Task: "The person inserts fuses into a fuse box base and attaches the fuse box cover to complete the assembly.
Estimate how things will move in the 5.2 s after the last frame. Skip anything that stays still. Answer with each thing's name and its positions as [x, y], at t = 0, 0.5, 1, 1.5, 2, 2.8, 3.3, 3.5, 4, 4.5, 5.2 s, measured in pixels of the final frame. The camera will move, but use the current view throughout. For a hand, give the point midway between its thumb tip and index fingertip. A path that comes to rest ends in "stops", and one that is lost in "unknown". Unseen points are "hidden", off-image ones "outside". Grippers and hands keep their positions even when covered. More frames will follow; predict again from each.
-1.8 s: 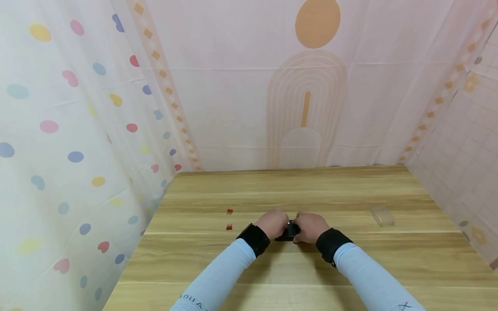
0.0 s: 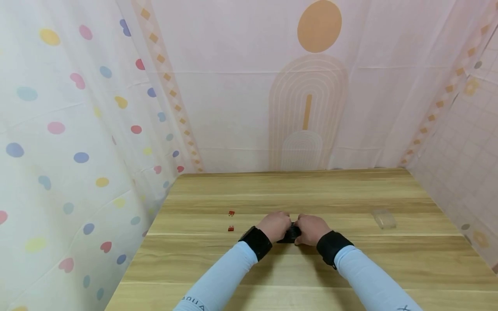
left hand: [274, 229] [271, 224] [272, 226] [272, 226] [265, 223] [251, 212] [240, 207] [235, 205] [226, 206] [226, 209] [223, 214]

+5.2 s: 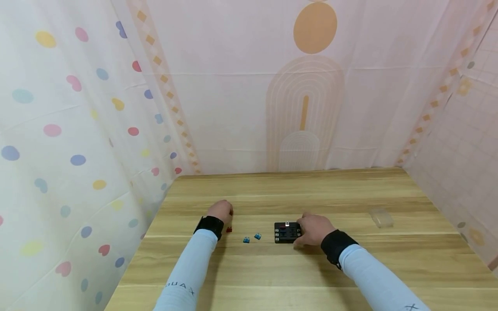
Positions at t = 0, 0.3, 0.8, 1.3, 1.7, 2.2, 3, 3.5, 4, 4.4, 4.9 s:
red blade fuse: [231, 213] [231, 213] hidden hidden hidden hidden hidden [239, 209] [245, 208] [250, 207] [256, 209]
left hand: [221, 216] [218, 215] [218, 215] [218, 214] [217, 214] [217, 214] [222, 212] [228, 209] [233, 209] [238, 209] [245, 212]

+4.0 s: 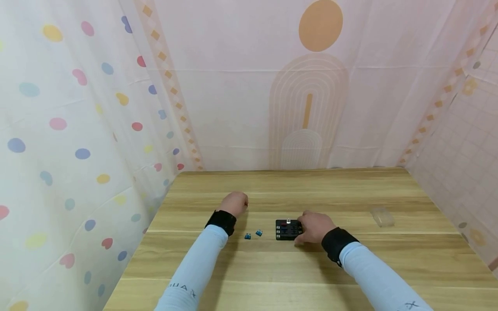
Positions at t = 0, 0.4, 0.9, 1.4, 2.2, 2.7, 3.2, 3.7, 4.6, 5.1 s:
red blade fuse: [247, 205] [251, 204] [257, 206] [266, 209] [272, 213] [275, 216] [280, 220] [283, 222] [285, 227] [285, 229]
left hand: [235, 206] [239, 206] [247, 209] [256, 211] [261, 215] [264, 218] [269, 222] [270, 225] [272, 231] [272, 232]

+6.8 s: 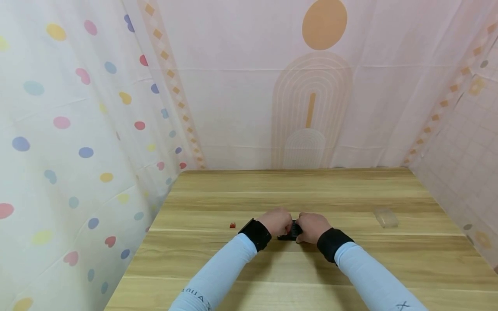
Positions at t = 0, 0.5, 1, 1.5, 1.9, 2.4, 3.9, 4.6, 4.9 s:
left hand: [274, 231] [273, 230] [274, 230] [274, 229] [275, 230] [275, 229] [267, 220] [245, 212] [236, 213]

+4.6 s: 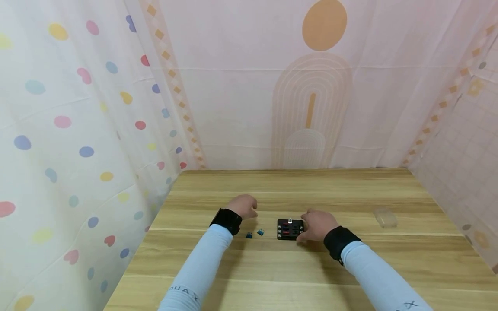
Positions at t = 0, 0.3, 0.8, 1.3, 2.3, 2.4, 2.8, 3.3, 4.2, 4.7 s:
left hand: [245, 212] [237, 212] [227, 218] [225, 224] [222, 222] [223, 222] [225, 221] stops

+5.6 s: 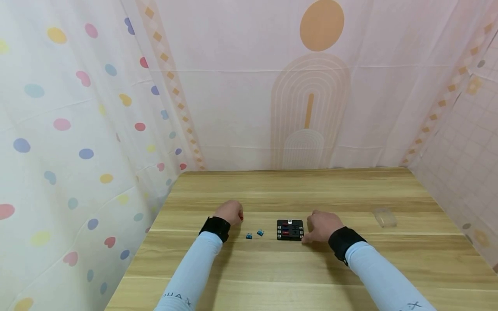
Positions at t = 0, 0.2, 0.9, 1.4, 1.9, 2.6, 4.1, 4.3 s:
red blade fuse: [242, 218] [244, 215] [258, 211] [271, 210] [281, 211] [292, 215] stops
left hand: [229, 219] [232, 218] [246, 214] [259, 212] [268, 214] [279, 217] stops
right hand: [294, 232] [293, 230] [293, 224] [293, 222] [292, 221] [288, 217] stops

